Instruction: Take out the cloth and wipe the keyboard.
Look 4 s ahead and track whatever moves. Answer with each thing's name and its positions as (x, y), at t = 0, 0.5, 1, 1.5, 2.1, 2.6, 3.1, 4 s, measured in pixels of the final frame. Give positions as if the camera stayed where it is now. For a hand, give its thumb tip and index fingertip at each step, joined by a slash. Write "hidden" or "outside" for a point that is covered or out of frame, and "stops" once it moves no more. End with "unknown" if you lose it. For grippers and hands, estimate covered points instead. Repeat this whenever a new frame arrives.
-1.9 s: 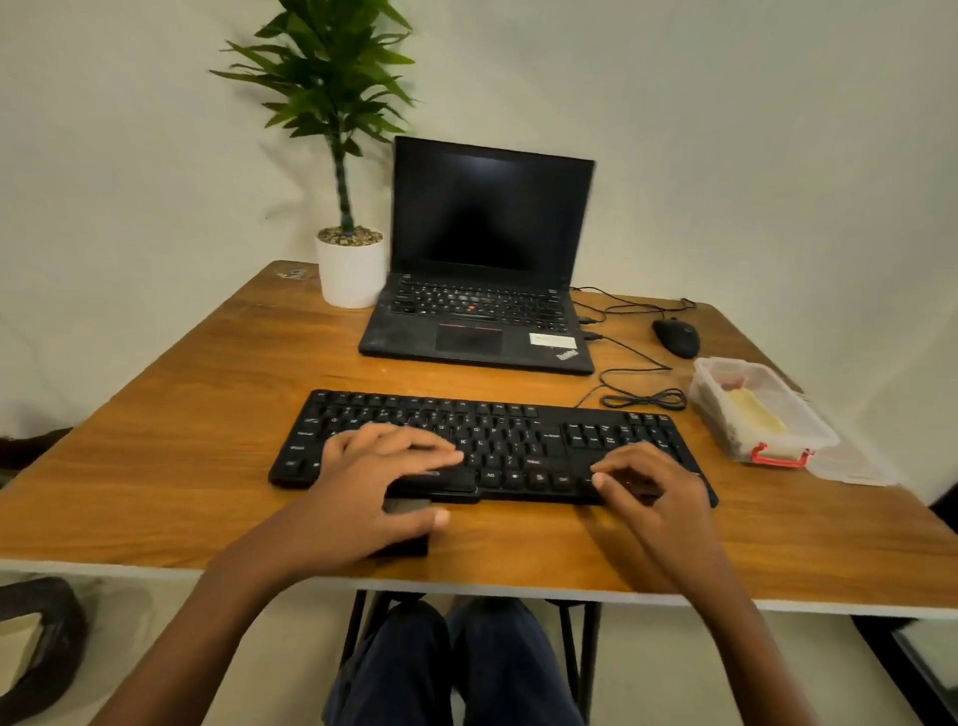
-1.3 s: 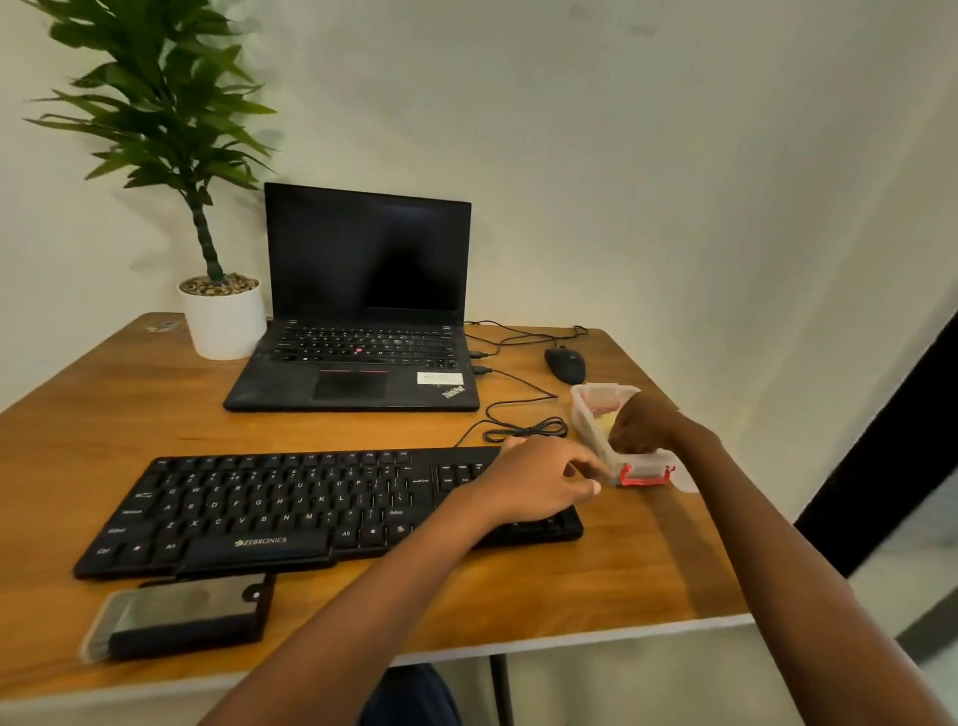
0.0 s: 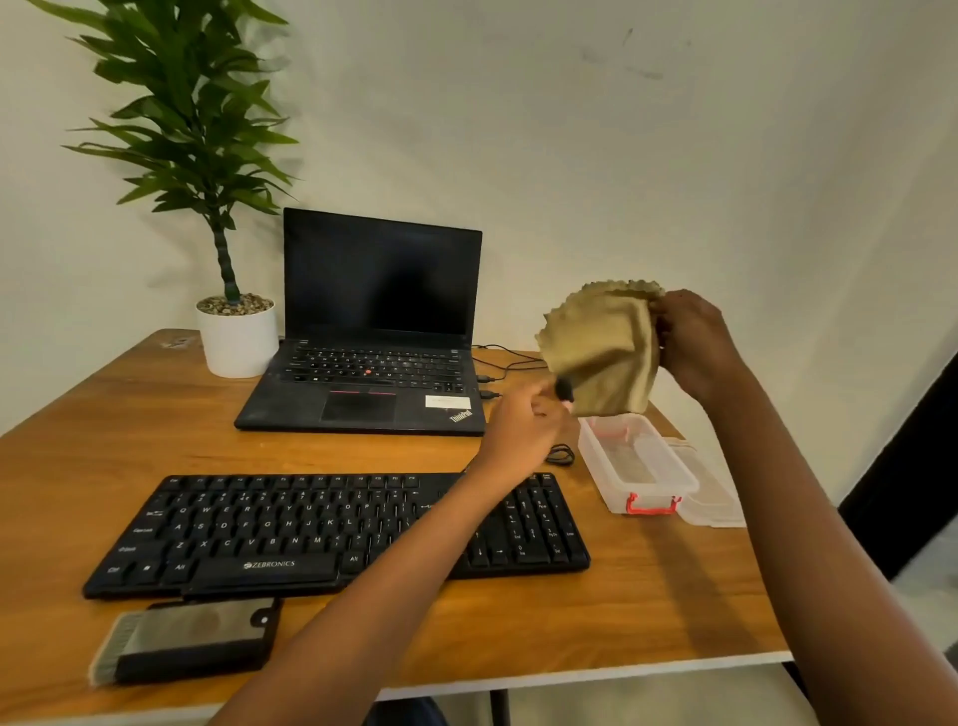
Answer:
yellow cleaning cloth: (602, 347) (497, 432) (492, 458) (497, 469) (589, 458) (456, 512) (452, 481) (323, 478)
left hand: (572, 396)/(560, 372) (484, 376)/(482, 375) (468, 428)/(445, 385) (492, 446)/(492, 432) (496, 486)/(485, 440) (430, 588)/(442, 459) (407, 577)/(413, 447) (137, 507)/(127, 531)
right hand: (651, 305)/(654, 308) (540, 398)/(517, 407) (527, 431)/(518, 434) (518, 481)/(526, 437) (618, 437)/(623, 423) (468, 509)/(453, 501) (464, 484)/(451, 476) (343, 464)/(344, 483)

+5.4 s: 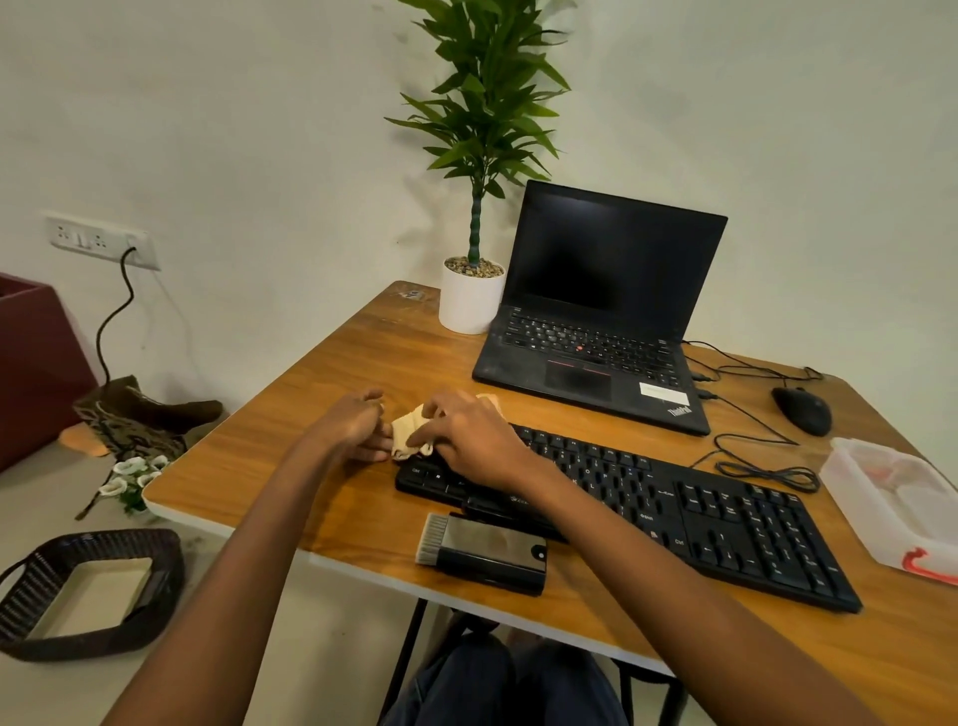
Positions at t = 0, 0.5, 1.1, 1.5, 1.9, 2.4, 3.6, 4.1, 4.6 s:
yellow cleaning cloth: (419, 430) (563, 497) (450, 401) (638, 445) (745, 463) (796, 529) (468, 414) (538, 489) (746, 557)
left hand: (381, 409)/(386, 392) (428, 436)/(434, 411) (419, 425)/(435, 418) (527, 420)/(515, 386) (663, 558)/(674, 447) (651, 549)/(659, 437) (417, 424)/(434, 415) (416, 419)/(433, 418) (587, 437)/(584, 418)
right hand: (433, 434)/(409, 434) (599, 506)/(561, 514) (474, 399)/(456, 396) (655, 439)/(631, 441) (779, 476)/(747, 462) (843, 489)/(829, 466) (467, 418)/(460, 418) (563, 500)/(532, 493) (783, 577)/(750, 569)

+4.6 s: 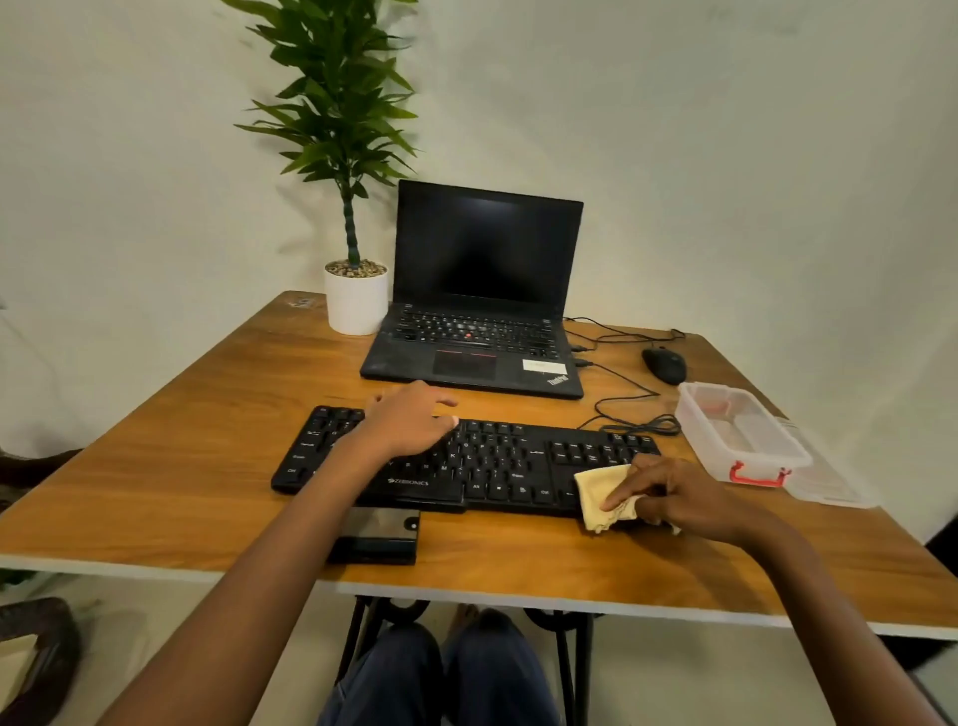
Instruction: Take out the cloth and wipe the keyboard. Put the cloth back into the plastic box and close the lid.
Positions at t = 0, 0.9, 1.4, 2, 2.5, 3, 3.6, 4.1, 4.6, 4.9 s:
yellow cleaning cloth: (606, 495) (574, 480) (554, 448) (573, 561) (582, 563) (582, 563) (582, 563) (582, 563) (579, 562) (614, 563)
black external keyboard: (474, 464) (474, 464) (474, 464) (474, 464) (485, 464) (483, 435) (482, 415) stops
left hand: (457, 412)/(458, 396) (535, 430)/(527, 400) (552, 452)/(549, 386) (531, 492)/(545, 459) (332, 480)/(312, 453) (340, 464)/(321, 437) (354, 439)/(331, 418) (456, 421)/(447, 375) (558, 559)/(564, 537) (608, 555)/(601, 535)
right hand: (627, 504)/(599, 503) (555, 450)/(545, 433) (581, 435)/(569, 428) (629, 550)/(645, 566) (664, 524)/(681, 489) (640, 481)/(658, 456) (625, 458)/(642, 440) (626, 496)/(624, 496) (610, 615)/(606, 592) (663, 542)/(660, 542)

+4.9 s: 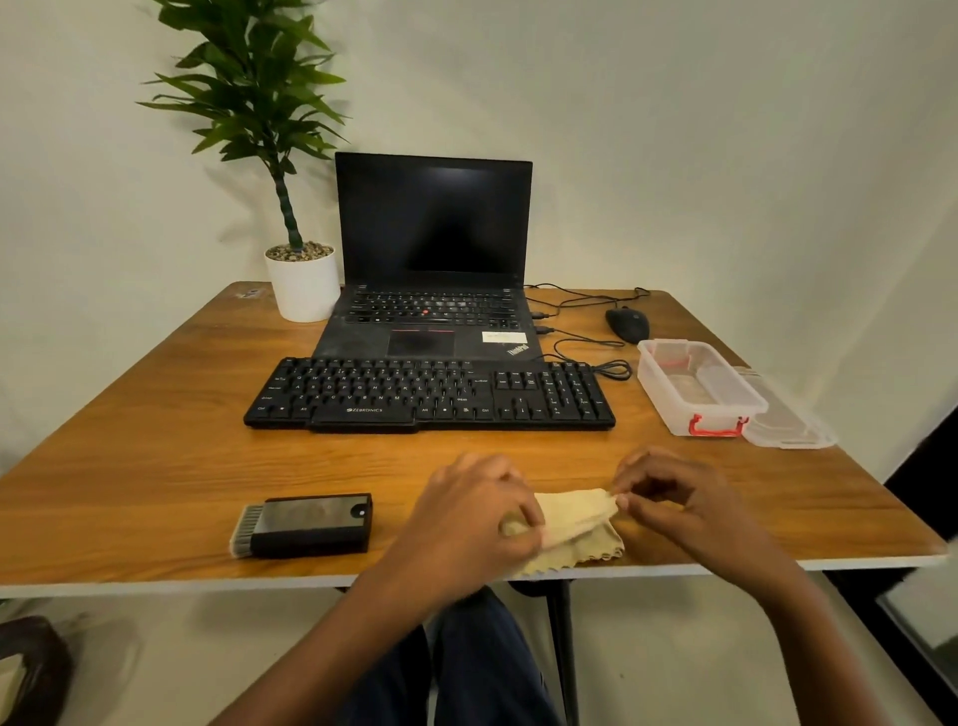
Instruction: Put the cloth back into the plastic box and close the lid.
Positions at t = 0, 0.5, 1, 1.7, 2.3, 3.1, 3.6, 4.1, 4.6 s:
yellow cleaning cloth: (569, 528) (554, 541) (651, 410) (688, 393) (671, 378) (693, 380) stops
black cleaning brush: (302, 525) (302, 525) (302, 525) (302, 525) (302, 525) (289, 522) (450, 417) (573, 422) (575, 428)
left hand: (556, 523)/(551, 503) (528, 504)/(519, 489) (651, 330)/(641, 348) (681, 286)/(662, 301) (576, 319)/(585, 318) (275, 559)/(310, 489) (440, 383)/(438, 375) (567, 374)/(554, 377) (567, 371)/(569, 371)
right hand: (612, 504)/(608, 505) (573, 509)/(566, 493) (656, 370)/(663, 356) (694, 369)/(696, 357) (685, 385)/(687, 367) (297, 553)/(306, 493) (468, 411)/(436, 415) (564, 395)/(539, 407) (566, 410)/(547, 410)

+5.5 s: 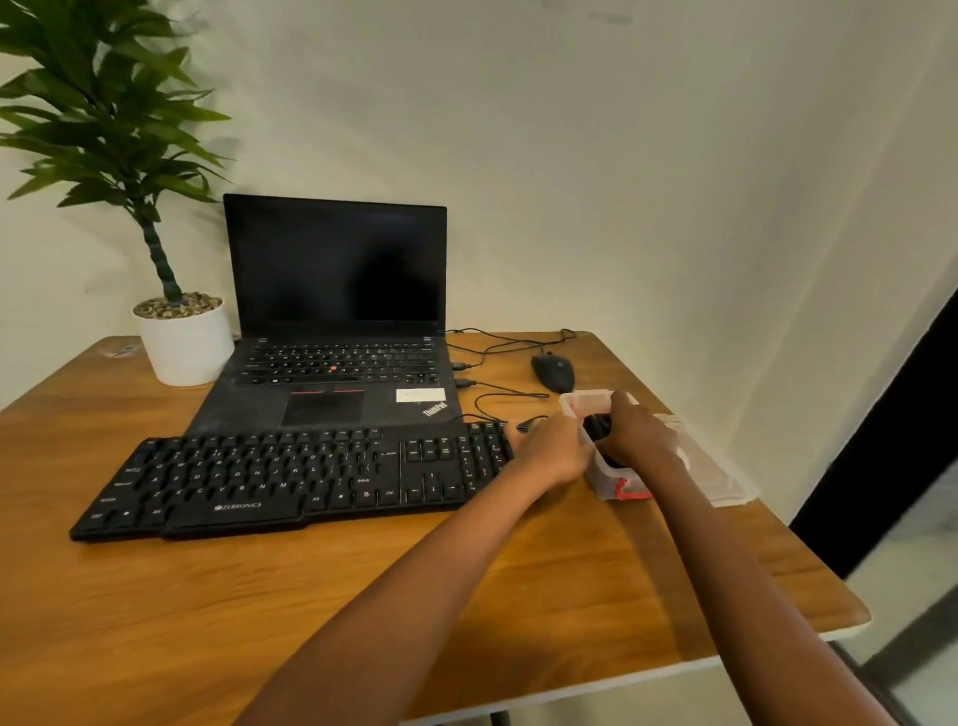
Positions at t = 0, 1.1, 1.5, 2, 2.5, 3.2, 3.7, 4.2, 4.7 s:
clear plastic lid: (709, 466) (653, 416) (629, 424) (624, 430) (626, 431) (627, 429) (620, 424) (615, 428) (612, 428)
left hand: (584, 434)/(582, 436) (616, 457)/(593, 430) (579, 439)/(602, 434) (616, 438)/(600, 413) (638, 448)/(633, 438) (653, 472)/(633, 434) (591, 390)/(594, 400) (574, 386)/(565, 401) (564, 393)/(572, 381)
right hand: (597, 440)/(610, 406) (675, 385)/(675, 383) (586, 448)/(592, 432) (688, 435)/(688, 422) (673, 473)/(687, 473) (683, 472)/(677, 467) (631, 420)/(631, 418) (618, 426)/(624, 429) (610, 428)/(622, 432)

